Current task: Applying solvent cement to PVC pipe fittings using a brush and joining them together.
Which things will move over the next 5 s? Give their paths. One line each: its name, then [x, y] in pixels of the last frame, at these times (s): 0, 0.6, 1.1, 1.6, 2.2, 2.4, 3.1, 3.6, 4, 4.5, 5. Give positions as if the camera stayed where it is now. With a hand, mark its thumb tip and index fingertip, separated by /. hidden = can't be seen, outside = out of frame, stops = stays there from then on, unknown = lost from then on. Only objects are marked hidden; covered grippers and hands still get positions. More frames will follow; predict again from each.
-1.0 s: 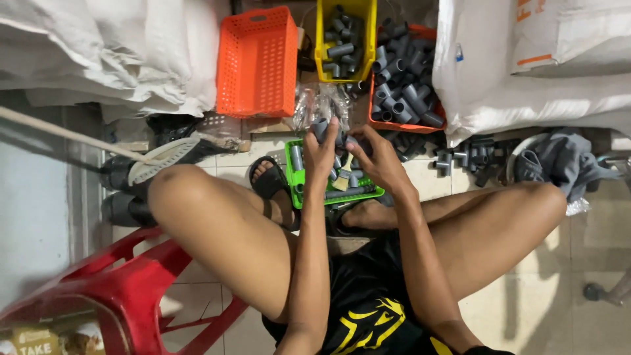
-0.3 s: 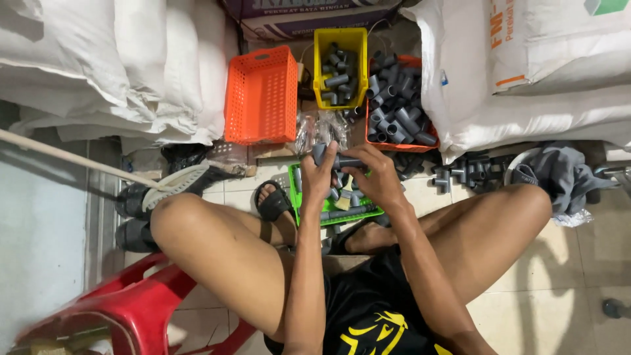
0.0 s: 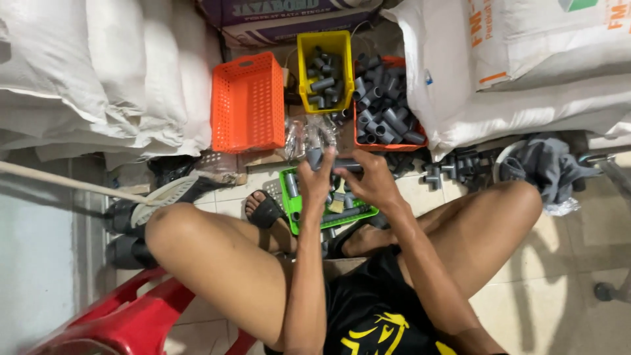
grey PVC tee fitting: [317, 159] [315, 162] [308, 165] [311, 164] [316, 163] [318, 155] [320, 162] [324, 161] [330, 160] [328, 160] [319, 163]
short grey PVC pipe: [347, 165] [346, 164] [339, 162] [343, 162] [349, 171] [351, 167] [348, 178] [355, 175] stops
left hand: [332, 148]/[328, 165] [324, 150]/[329, 167] [316, 152]/[321, 165] [318, 152]/[321, 164] [334, 151]/[330, 167] [338, 150]/[330, 163] [333, 158]/[329, 168] [339, 160]/[334, 169] [345, 160]/[339, 169] [344, 161]/[336, 167] [336, 163]/[334, 170]
right hand: [338, 169]/[338, 157] [337, 157]/[341, 165] [329, 164]/[334, 163] [334, 158]/[338, 169] [345, 179]/[345, 164] [348, 177]/[347, 159] [344, 185]/[345, 174] [345, 181]/[351, 176] [353, 166]/[356, 180] [352, 166]/[352, 181] [345, 166]/[353, 184]

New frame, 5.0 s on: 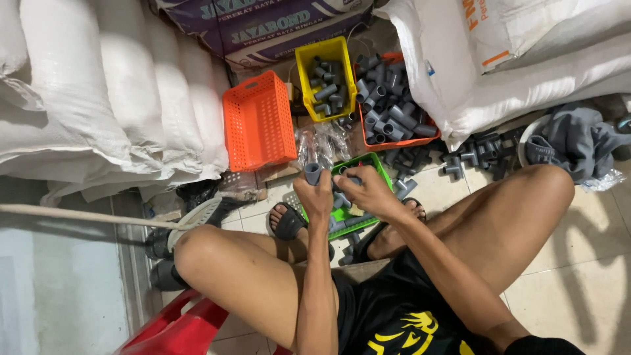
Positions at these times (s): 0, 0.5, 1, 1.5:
right hand: [336, 176]/[345, 193] [335, 178]/[343, 196] [336, 173]/[340, 192] [336, 186]/[339, 181]

